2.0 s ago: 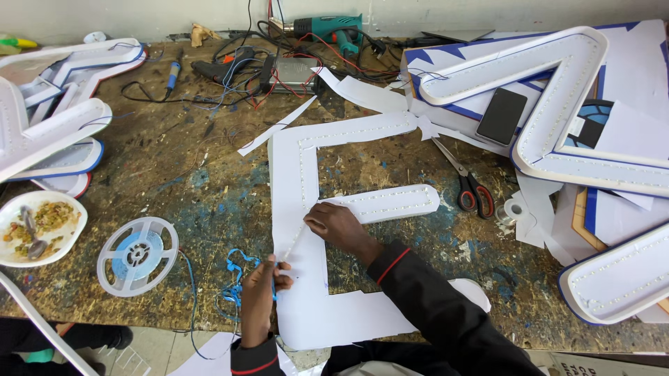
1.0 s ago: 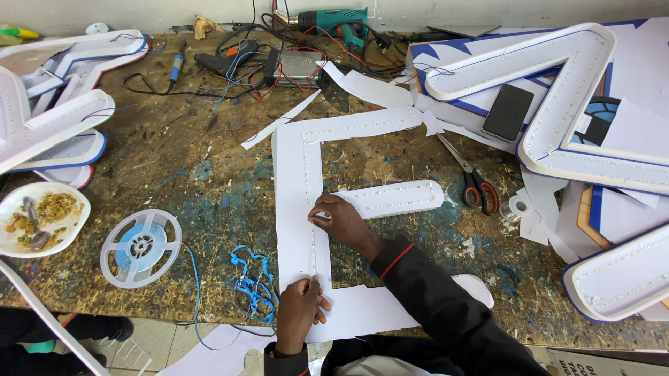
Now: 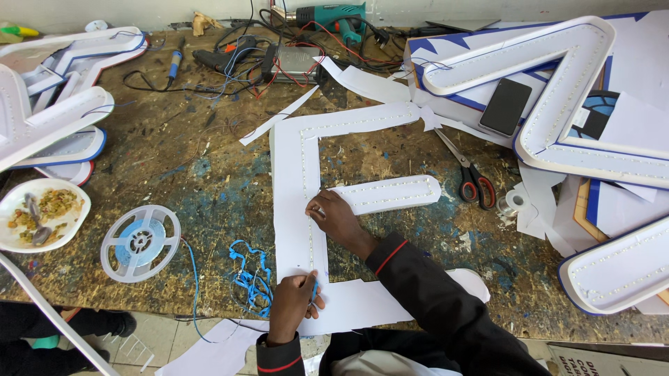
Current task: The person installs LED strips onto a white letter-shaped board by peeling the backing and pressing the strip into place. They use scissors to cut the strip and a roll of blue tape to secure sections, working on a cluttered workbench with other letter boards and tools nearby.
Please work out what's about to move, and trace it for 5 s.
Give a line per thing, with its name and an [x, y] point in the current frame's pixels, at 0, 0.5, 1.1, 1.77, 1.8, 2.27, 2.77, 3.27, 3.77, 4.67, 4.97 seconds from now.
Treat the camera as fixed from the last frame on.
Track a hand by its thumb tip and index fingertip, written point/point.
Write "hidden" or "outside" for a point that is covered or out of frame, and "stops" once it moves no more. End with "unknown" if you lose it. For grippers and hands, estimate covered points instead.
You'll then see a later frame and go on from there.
white letter E board: [306, 198] [306, 198] [306, 198] [306, 198] [306, 198] [306, 198] [306, 198] [306, 198] [308, 200] [305, 182] [340, 178]
white LED strip: [311, 247] [310, 254] [312, 263] [314, 277] [315, 279] [316, 292] [313, 290] [321, 306] [320, 303] [377, 285] [416, 278]
left hand: [317, 271]/[321, 296] [315, 288]/[322, 318] [317, 294]/[326, 329] [326, 345]/[316, 362] [328, 350]/[314, 366] [326, 339]/[322, 363] [321, 310]/[318, 326] [347, 361]/[350, 354] [315, 328]/[317, 327] [373, 286]/[381, 289] [421, 282]/[431, 264]
right hand: [308, 212]/[311, 210] [306, 212]/[310, 210] [329, 233]/[309, 218] [330, 320]/[316, 303] [328, 318]/[319, 304] [322, 301]/[314, 313] outside [318, 292]/[309, 307] [326, 336]/[327, 285] [390, 267]/[368, 246] [457, 229]/[441, 195]

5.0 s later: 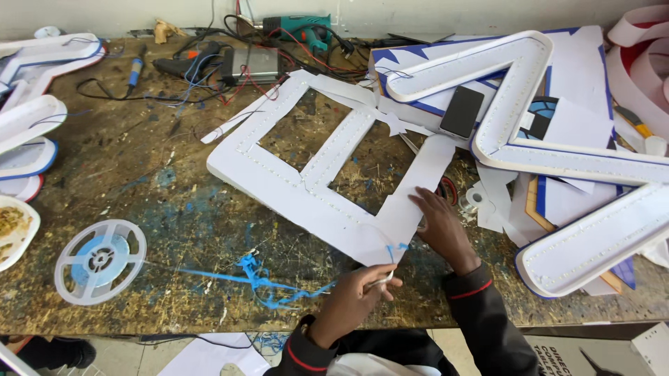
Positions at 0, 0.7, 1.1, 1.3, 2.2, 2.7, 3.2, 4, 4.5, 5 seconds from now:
white letter E board: [309, 185] [314, 190] [310, 188] [310, 188] [310, 188] [310, 188] [310, 188] [310, 188] [308, 185] [262, 199]
plastic LED strip reel: [100, 261] [100, 261] [100, 261] [100, 261] [193, 256] [152, 256] stops
white LED strip: [385, 278] [324, 258] [337, 220] [357, 215] [340, 209] [306, 271] [284, 282] [375, 316] [379, 297] [331, 322]
left hand: [389, 281]/[399, 263] [308, 249]/[309, 252] [304, 230]/[296, 232] [255, 254]/[245, 252] [181, 219]/[175, 223] [200, 217]/[184, 200] [165, 199]/[172, 183] [310, 273]/[314, 256] [375, 272]/[366, 255] [327, 301]/[320, 294]
right hand: [423, 228]/[406, 197] [383, 224]/[400, 205] [386, 205]/[378, 218] [427, 189]/[421, 211] [284, 245]/[284, 236] [340, 285]/[338, 290] [431, 349]/[428, 366] [351, 261]/[361, 240] [416, 221]/[429, 212] [362, 263]/[364, 277]

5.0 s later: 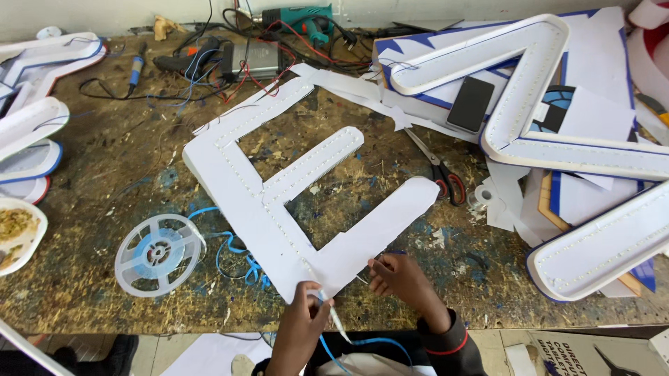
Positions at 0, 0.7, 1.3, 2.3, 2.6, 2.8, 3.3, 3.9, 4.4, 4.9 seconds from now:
white LED strip: [337, 322] [339, 284] [330, 279] [360, 261] [361, 259] [339, 263] [326, 274] [332, 280] [329, 281] [332, 285]
curly blue backing tape: [251, 269] [251, 269] [251, 269] [450, 264] [426, 278] stops
left hand: [332, 301]/[325, 293] [298, 277]/[304, 264] [307, 254]/[307, 252] [310, 267]/[314, 271] [311, 263]/[314, 269] [314, 261]/[315, 268] [311, 261]/[316, 266] [312, 260]/[316, 254] [310, 255]/[316, 252] [315, 260]/[317, 254]
right hand: [368, 262]/[370, 276] [329, 274]/[328, 289] [340, 299]/[353, 326] [547, 221]/[525, 226] [459, 214]/[476, 196] [350, 248]/[350, 239] [339, 279]/[348, 272] [349, 298]/[363, 310] [341, 302]/[345, 308] [346, 312]/[352, 319]

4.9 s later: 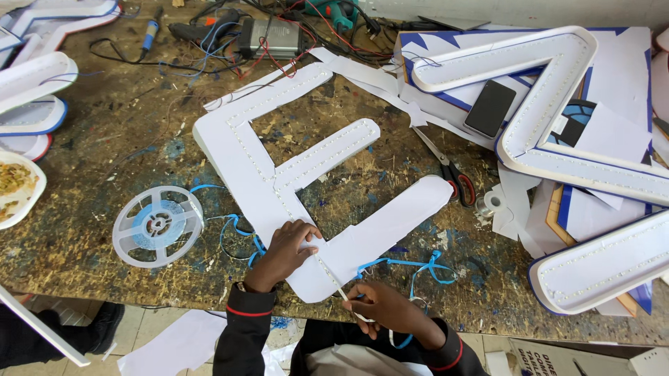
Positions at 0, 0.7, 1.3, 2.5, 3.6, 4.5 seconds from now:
white LED strip: [330, 275] [339, 285] [338, 286] [342, 263] [372, 230] [354, 232]
left hand: [314, 248]/[317, 242] [318, 262]/[319, 262] [321, 261]/[326, 267] [324, 261]/[321, 263] [320, 262]/[320, 262] [317, 261]/[306, 257]
right hand: [342, 303]/[348, 311] [354, 307]/[337, 294] [349, 316]/[334, 291] [363, 268]/[354, 257] [424, 208]/[423, 213] [423, 210]/[392, 198]

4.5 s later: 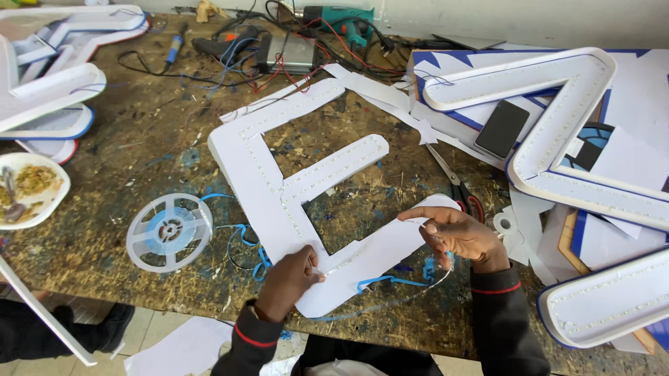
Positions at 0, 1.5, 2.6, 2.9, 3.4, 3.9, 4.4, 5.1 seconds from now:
white LED strip: [361, 251] [374, 241] [384, 253] [385, 247] [380, 237] stops
left hand: [323, 277]/[312, 272] [328, 336]/[321, 335] [327, 282]/[325, 286] [325, 279]/[327, 279] [326, 279]/[319, 279] [322, 278]/[324, 280] [316, 283]/[325, 272] [317, 284]/[326, 272]
right hand: [430, 233]/[400, 219] [427, 204]/[413, 196] [440, 220]/[464, 233] [446, 213]/[452, 217] [437, 194]/[445, 201] [436, 190]/[443, 193] stops

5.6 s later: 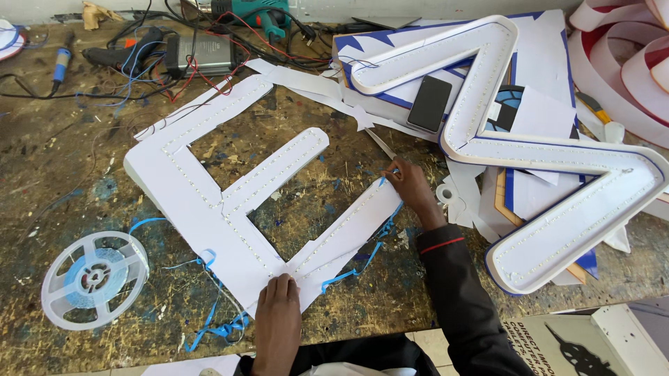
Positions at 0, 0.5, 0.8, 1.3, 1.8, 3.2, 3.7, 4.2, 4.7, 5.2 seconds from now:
white LED strip: [337, 227] [338, 225] [340, 225] [339, 223] [340, 225] [328, 236] [326, 241] stops
curly blue backing tape: [371, 253] [371, 253] [371, 253] [371, 253] [371, 253] [405, 180] [400, 202] [396, 220] stops
left hand: [297, 297]/[293, 282] [348, 285]/[300, 265] [363, 277]/[311, 255] [384, 264]/[342, 236] [406, 234]/[372, 206] [416, 206]/[385, 180] [406, 199]/[389, 180] [389, 179]/[389, 183] stops
right hand: [382, 172]/[390, 176] [383, 172]/[391, 175] [382, 172]/[391, 176] [382, 172]/[390, 176] [404, 160]/[402, 165] [416, 159]/[418, 154] [394, 176]/[392, 176] [401, 184]/[401, 185] [418, 195]/[418, 216] [413, 214]/[411, 209]

